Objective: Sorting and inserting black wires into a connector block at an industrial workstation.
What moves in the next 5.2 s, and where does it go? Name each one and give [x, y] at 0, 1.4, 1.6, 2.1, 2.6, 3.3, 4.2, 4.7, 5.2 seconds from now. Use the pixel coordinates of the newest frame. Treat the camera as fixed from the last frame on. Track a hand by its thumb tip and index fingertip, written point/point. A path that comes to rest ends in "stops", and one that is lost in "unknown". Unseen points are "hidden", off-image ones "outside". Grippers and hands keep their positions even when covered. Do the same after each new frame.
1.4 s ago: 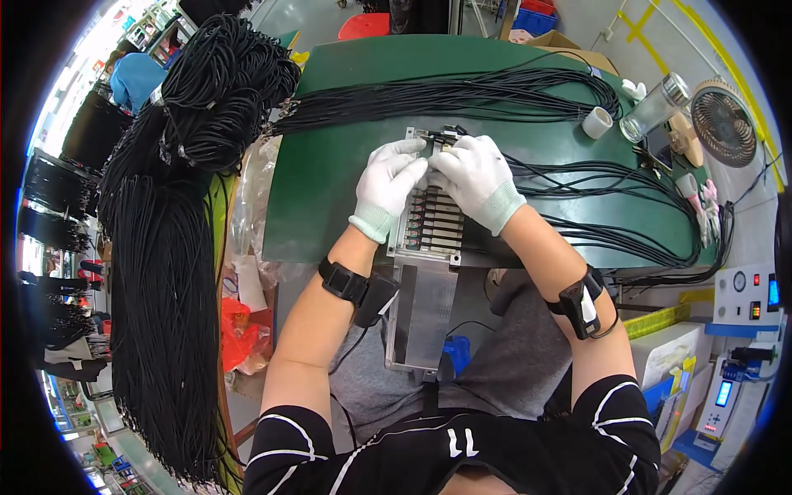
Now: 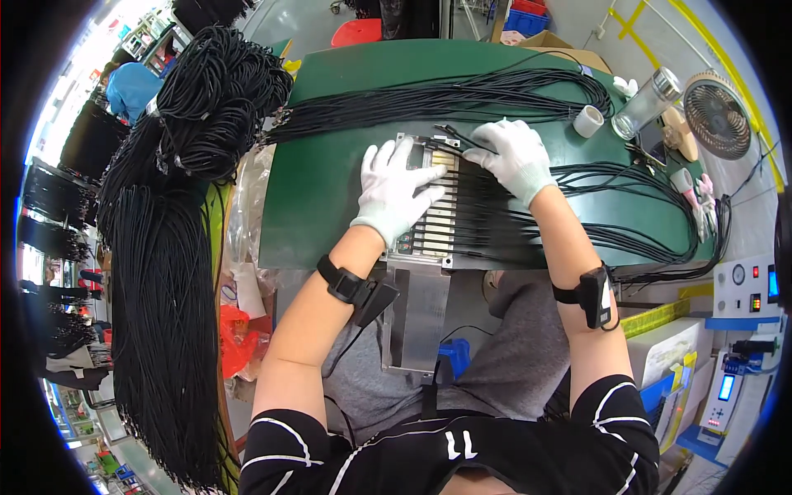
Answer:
left hand: [438, 188]/[440, 170] [401, 154]/[399, 160] [399, 154]/[398, 154] [418, 164]/[420, 152] [436, 177]/[433, 163] [397, 147]/[395, 149] [408, 153]/[411, 148] [441, 178]/[440, 155] [427, 154]/[412, 151]
right hand: [473, 158]/[479, 150] [462, 163]/[464, 154] [465, 161]/[468, 156] [461, 163]/[464, 157] [478, 147]/[484, 142] [462, 158]/[466, 147] [467, 152]/[471, 149] [472, 148]/[478, 146] [448, 165]/[451, 152]

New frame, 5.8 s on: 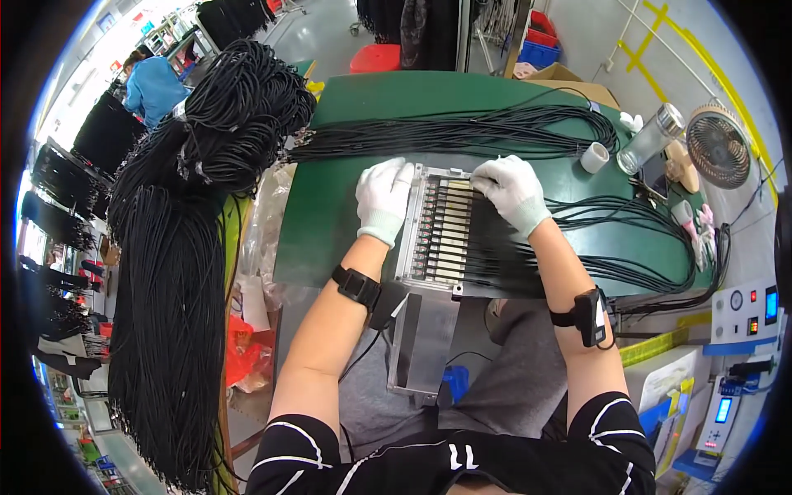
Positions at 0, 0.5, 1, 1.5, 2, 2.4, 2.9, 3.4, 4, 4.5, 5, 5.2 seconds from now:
hinged metal fixture lid: [422, 343] [422, 343] [422, 343] [422, 343] [421, 343] [453, 214] [444, 229] stops
closed metal fixture loaded with black wires: hidden hidden hidden hidden hidden hidden hidden [668, 460] [655, 437] [672, 447] [593, 431] [584, 416]
looped bunch of black wires: [592, 209] [592, 210] [593, 210] [603, 198] stops
left hand: [409, 169]/[406, 171] [411, 176]/[411, 176] [430, 184]/[432, 174] [443, 198]/[441, 174] [366, 228]/[370, 213] [370, 229]/[375, 216] [368, 235]/[375, 220] [376, 235]/[389, 224] [414, 262]/[426, 239] [529, 364]/[541, 329] [531, 394]/[544, 378] [518, 382]/[533, 368]
right hand: [477, 182]/[479, 178] [486, 184]/[487, 177] [480, 184]/[475, 177] [484, 198]/[470, 179] [436, 347]/[404, 340] [473, 223]/[468, 200] [449, 248]/[450, 226] [629, 362]/[635, 349] [656, 459]/[645, 465] [674, 467]/[674, 461] [655, 402]/[665, 401] [644, 435]/[656, 438]

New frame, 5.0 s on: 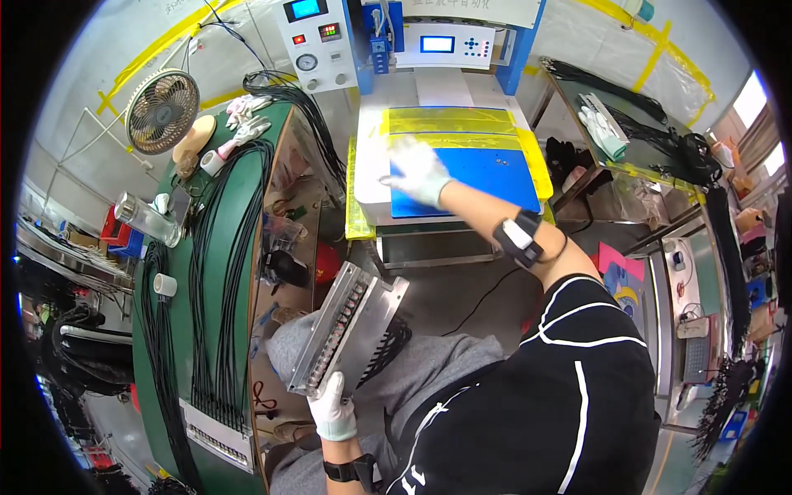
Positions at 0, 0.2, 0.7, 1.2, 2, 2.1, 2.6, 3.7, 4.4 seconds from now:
closed metal fixture loaded with black wires: [350, 332] [337, 339] [326, 345] [326, 344] [317, 352] [322, 347] [326, 346] [309, 353] [316, 352]
left hand: [336, 377]/[326, 357] [327, 386]/[319, 367] [322, 387]/[317, 367] [320, 385]/[321, 367] [334, 389]/[318, 368] [337, 386]/[322, 365] [326, 386]/[319, 368] [336, 384]/[321, 361] [341, 391]/[329, 366]
right hand: [383, 181]/[391, 159] [445, 165]/[456, 141] [426, 163]/[441, 141] [444, 153]/[446, 144] [451, 144]/[453, 140] [458, 144]/[460, 139] [485, 143]/[485, 134] [320, 173]/[312, 163] [238, 234]/[235, 227]

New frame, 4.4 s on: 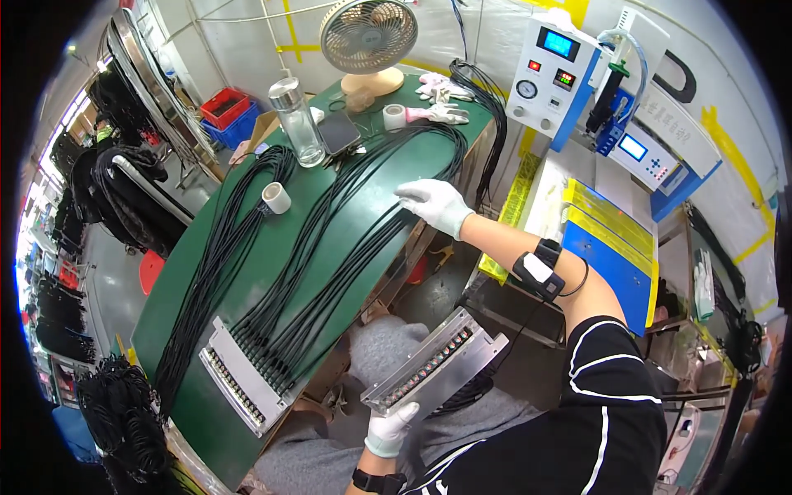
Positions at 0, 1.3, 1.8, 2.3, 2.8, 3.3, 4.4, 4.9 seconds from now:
small dark cutting pliers: hidden hidden [331, 158] [346, 140] [351, 212] [596, 216] [624, 254] [621, 253]
left hand: [416, 407]/[412, 375] [415, 405]/[406, 375] [417, 404]/[410, 374] [414, 403]/[405, 368] [417, 402]/[408, 372] [401, 400]/[393, 373] [403, 390]/[406, 370] [404, 398]/[401, 376]
right hand: [400, 202]/[397, 193] [359, 119]/[360, 128] [322, 148]/[336, 142] [359, 123]/[363, 131] [368, 227]/[366, 201] [585, 236]/[589, 207] [625, 266]/[624, 250] [625, 266]/[623, 248]

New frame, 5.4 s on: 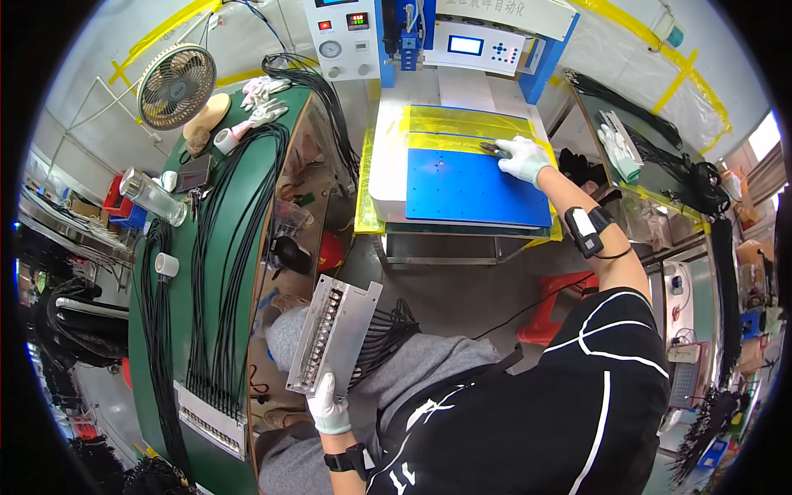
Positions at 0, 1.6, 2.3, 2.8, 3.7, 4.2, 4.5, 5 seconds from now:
small dark cutting pliers: [495, 150] [474, 148] [468, 150] [459, 132] [456, 148] stops
right hand: [502, 161]/[496, 147] [481, 159]/[476, 145] [475, 159]/[475, 149] [461, 148]/[461, 144] [462, 159]/[463, 151] [467, 158]/[462, 146] [465, 159]/[465, 150] [466, 161]/[467, 152]

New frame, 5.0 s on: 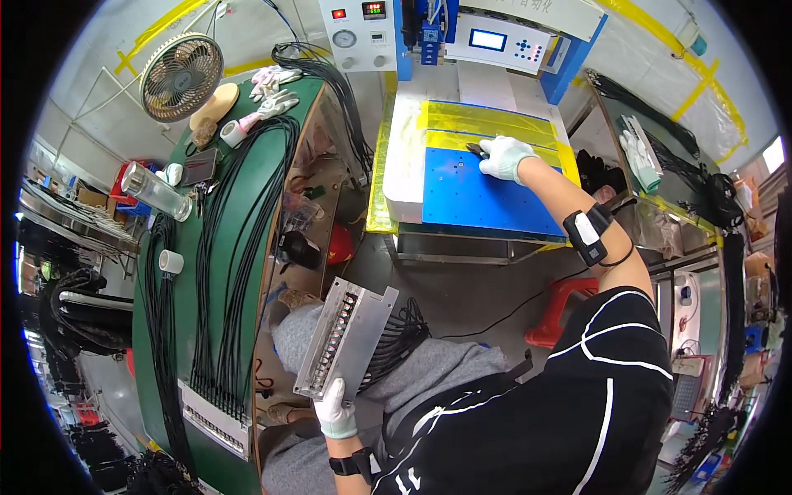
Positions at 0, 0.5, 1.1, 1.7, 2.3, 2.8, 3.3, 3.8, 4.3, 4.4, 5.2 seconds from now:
small dark cutting pliers: [479, 151] [473, 143] [477, 148] [479, 145] [477, 145] [462, 142] [474, 143] [454, 183] [464, 193] [498, 146] [327, 216]
right hand: [485, 162]/[486, 153] [479, 156]/[476, 152] [483, 158]/[482, 136] [488, 153]/[482, 139] [489, 151]/[479, 133] [473, 152]/[462, 137] [486, 151]/[478, 138] [471, 171]/[454, 160] [479, 198]/[463, 187] [486, 168]/[476, 153] [347, 231]/[320, 210]

